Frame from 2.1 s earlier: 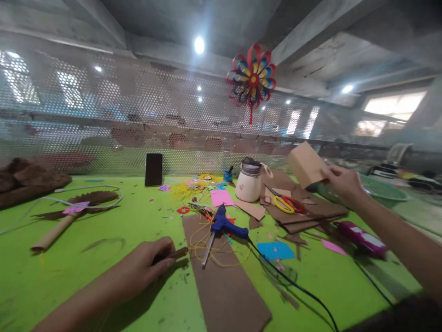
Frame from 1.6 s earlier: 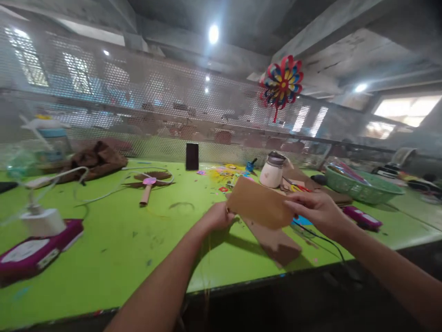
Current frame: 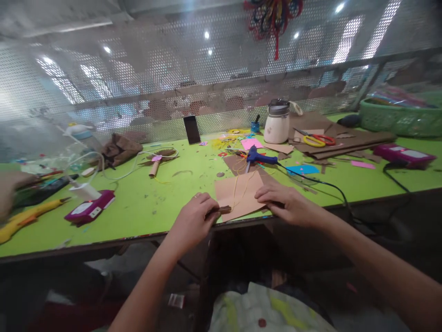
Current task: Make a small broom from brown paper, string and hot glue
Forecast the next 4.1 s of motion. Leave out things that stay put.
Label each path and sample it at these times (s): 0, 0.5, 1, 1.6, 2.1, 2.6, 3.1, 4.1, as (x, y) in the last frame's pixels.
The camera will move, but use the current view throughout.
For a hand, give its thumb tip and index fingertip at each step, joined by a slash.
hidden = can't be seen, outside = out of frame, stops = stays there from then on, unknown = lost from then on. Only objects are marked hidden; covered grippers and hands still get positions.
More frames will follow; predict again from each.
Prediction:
blue hot glue gun: (253, 154) (253, 154) (251, 155) (274, 137) (252, 176) (255, 183) (252, 185) (249, 185)
right hand: (267, 205)/(259, 208) (266, 207)/(258, 209) (258, 161)/(258, 158) (268, 146)/(270, 145) (257, 181)/(260, 193) (259, 189)/(263, 198) (256, 189)/(262, 201) (252, 190)/(266, 202)

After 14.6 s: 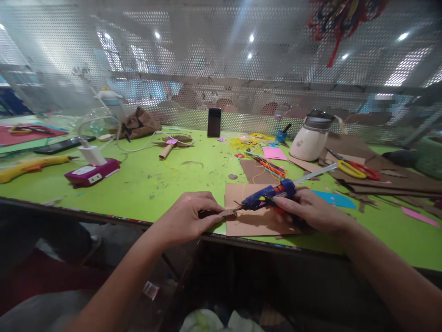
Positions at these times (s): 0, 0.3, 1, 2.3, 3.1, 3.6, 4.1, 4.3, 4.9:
blue hot glue gun: (271, 196) (271, 196) (269, 196) (269, 197) (268, 198) (271, 197) (268, 196) (268, 196) (273, 183)
right hand: (273, 200)/(283, 221) (273, 202)/(289, 222) (272, 202)/(280, 221) (273, 203)/(290, 222) (272, 204)/(287, 223) (273, 204)/(287, 222) (270, 202)/(284, 221) (270, 202)/(284, 221) (278, 185)/(279, 202)

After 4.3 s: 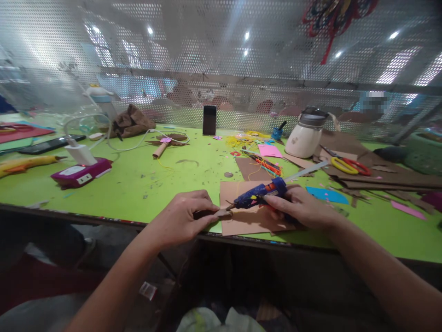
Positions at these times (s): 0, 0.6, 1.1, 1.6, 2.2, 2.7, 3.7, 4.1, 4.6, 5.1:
small brown paper broom with yellow string: (222, 214) (222, 211) (223, 206) (223, 203) (223, 206) (224, 208) stops
blue hot glue gun: (263, 194) (268, 180) (268, 179) (269, 182) (265, 188) stops
left hand: (221, 218)/(225, 217) (220, 215)/(225, 214) (218, 209)/(224, 205) (219, 208)/(220, 207) (219, 212)/(220, 209) (217, 212)/(219, 211) stops
right hand: (264, 199)/(279, 219) (273, 182)/(274, 200) (274, 178)/(270, 196) (275, 184)/(277, 205) (269, 191)/(275, 211) (267, 195)/(276, 215) (265, 196)/(278, 216) stops

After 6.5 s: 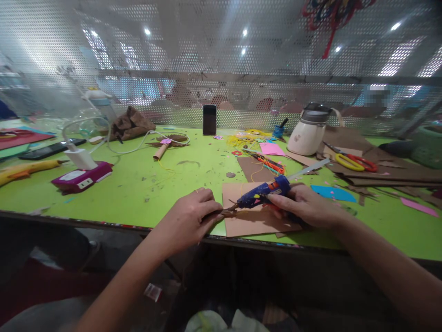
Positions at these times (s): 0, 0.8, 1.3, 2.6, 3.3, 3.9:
left hand: (221, 215)/(223, 215) (221, 216)/(223, 216) (222, 215)/(223, 215) (230, 212)/(224, 213) stops
right hand: (269, 199)/(282, 218) (270, 199)/(287, 219) (273, 197)/(290, 217) (270, 203)/(276, 215) (272, 202)/(274, 212) (274, 203)/(273, 211)

